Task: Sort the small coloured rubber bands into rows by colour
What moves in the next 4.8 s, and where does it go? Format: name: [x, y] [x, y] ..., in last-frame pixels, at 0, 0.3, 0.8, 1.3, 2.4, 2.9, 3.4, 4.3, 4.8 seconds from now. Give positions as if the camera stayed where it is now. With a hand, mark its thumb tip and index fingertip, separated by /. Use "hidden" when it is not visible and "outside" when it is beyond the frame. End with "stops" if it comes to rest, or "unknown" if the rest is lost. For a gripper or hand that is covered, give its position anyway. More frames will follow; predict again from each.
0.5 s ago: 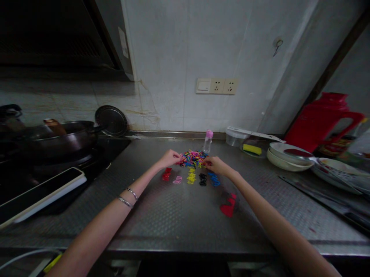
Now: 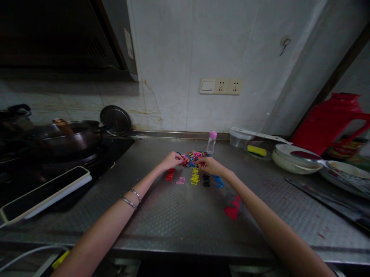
left hand: [184, 161]/[184, 163] [183, 161]/[183, 163] [181, 160]/[182, 162] [181, 160]/[182, 161] [181, 160]/[182, 161] [184, 162]/[185, 163] [199, 166]/[201, 167] [196, 167]/[197, 169] [187, 161]/[186, 164]
right hand: [202, 167]/[195, 165] [203, 166]/[196, 165] [202, 167]/[196, 165] [202, 167]/[196, 165] [208, 164]/[202, 162] [213, 171]/[207, 169] [216, 167]/[209, 166] [214, 168]/[207, 167] [204, 168]/[202, 165]

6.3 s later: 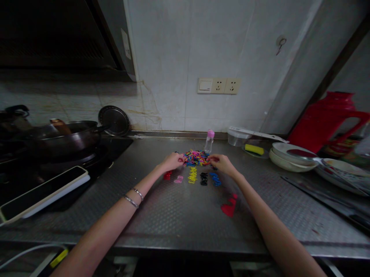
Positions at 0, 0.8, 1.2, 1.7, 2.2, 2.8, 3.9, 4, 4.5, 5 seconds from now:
blue rubber band: hidden hidden hidden [216, 159] [213, 154] [207, 156] [215, 162] [215, 163] [215, 171] [213, 172]
left hand: [184, 163]/[185, 164] [201, 168]/[202, 170] [187, 162]/[187, 165] [185, 157]/[185, 160] [190, 160]/[191, 159] [205, 161]/[206, 160] [215, 166]/[216, 166] [215, 167]/[216, 167] [214, 174]/[216, 174] [210, 174]/[213, 174]
right hand: [211, 161]/[208, 160] [221, 168]/[216, 165] [222, 167]/[217, 165] [220, 162]/[215, 159] [217, 157]/[213, 154] [212, 159]/[206, 156] [220, 166]/[215, 163] [221, 166]/[215, 164] [229, 171]/[222, 169] [230, 175]/[223, 173]

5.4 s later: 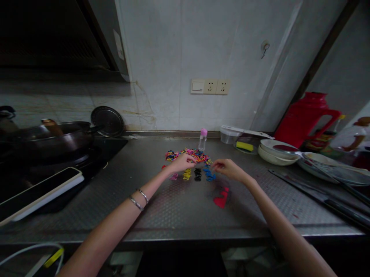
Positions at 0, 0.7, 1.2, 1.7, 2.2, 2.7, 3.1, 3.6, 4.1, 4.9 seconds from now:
left hand: [195, 165]/[197, 165] [205, 166]/[206, 165] [206, 166]/[207, 166] [207, 172]/[205, 171] [170, 156]/[170, 158] [168, 156]/[168, 158] [167, 156]/[168, 158] [167, 156]/[168, 158] [168, 157]/[169, 159] [180, 162]/[179, 164]
right hand: [217, 169]/[212, 169] [220, 170]/[216, 169] [220, 170]/[215, 168] [219, 170]/[215, 169] [216, 169]/[214, 167] [211, 165]/[209, 165] [212, 164]/[210, 165] [209, 159]/[208, 160] [201, 166]/[199, 166] [204, 165]/[202, 166]

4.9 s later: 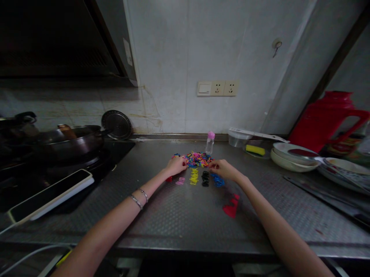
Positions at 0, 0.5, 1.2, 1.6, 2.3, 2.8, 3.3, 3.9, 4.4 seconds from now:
pink rubber band: [187, 165] [180, 164] [181, 175] [182, 176] [182, 176] [182, 176] [182, 176] hidden hidden
left hand: [187, 166]/[186, 168] [181, 164]/[181, 165] [180, 176]/[181, 176] [173, 164]/[174, 165] [172, 162]/[173, 163] [173, 163]/[174, 163] [178, 165]/[179, 165] [190, 166]/[191, 167] [202, 164]/[204, 165]
right hand: [212, 170]/[209, 170] [212, 169]/[209, 170] [212, 169]/[208, 168] [201, 166]/[198, 167] [197, 164]/[192, 165] [211, 165]/[206, 164] [221, 170]/[215, 170] [223, 169]/[217, 169] [222, 168]/[218, 167]

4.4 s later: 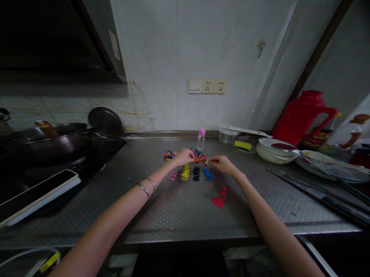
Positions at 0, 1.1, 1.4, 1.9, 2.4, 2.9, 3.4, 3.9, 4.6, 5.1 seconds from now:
pink rubber band: [194, 158] [181, 157] [174, 159] [177, 167] hidden hidden hidden hidden hidden hidden
left hand: [193, 160]/[195, 161] [181, 158]/[181, 161] [175, 161]/[177, 162] [178, 165]/[177, 165] [178, 163]/[180, 163] [181, 165]/[184, 164] [172, 159]/[174, 159] stops
right hand: [212, 163]/[208, 163] [207, 164]/[207, 166] [204, 162]/[204, 164] [202, 165]/[199, 165] [202, 164]/[199, 164] [199, 163]/[196, 163] [195, 162]/[194, 161] [195, 161]/[194, 161] [195, 159]/[194, 159] [191, 161]/[190, 161]

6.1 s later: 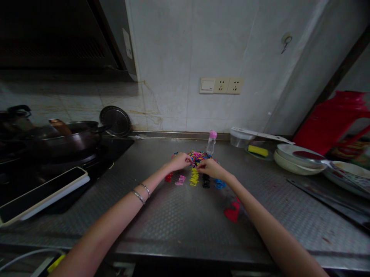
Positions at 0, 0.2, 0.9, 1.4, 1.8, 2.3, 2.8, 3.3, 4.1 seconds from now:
pink rubber band: hidden hidden [194, 160] [191, 158] [183, 172] [182, 176] [182, 176] [182, 176] hidden
left hand: [191, 163]/[193, 164] [194, 165]/[196, 165] [194, 163]/[194, 164] [191, 159]/[192, 160] [183, 173]/[183, 174] [180, 172]/[180, 174] [174, 162]/[176, 165] [179, 162]/[179, 161] [187, 178]/[190, 179]
right hand: [198, 170]/[196, 171] [199, 170]/[196, 170] [203, 166]/[201, 167] [203, 165]/[202, 165] [204, 165]/[202, 165] [201, 167]/[198, 162] [201, 162]/[199, 162] [200, 160]/[199, 160] [201, 169]/[200, 171]

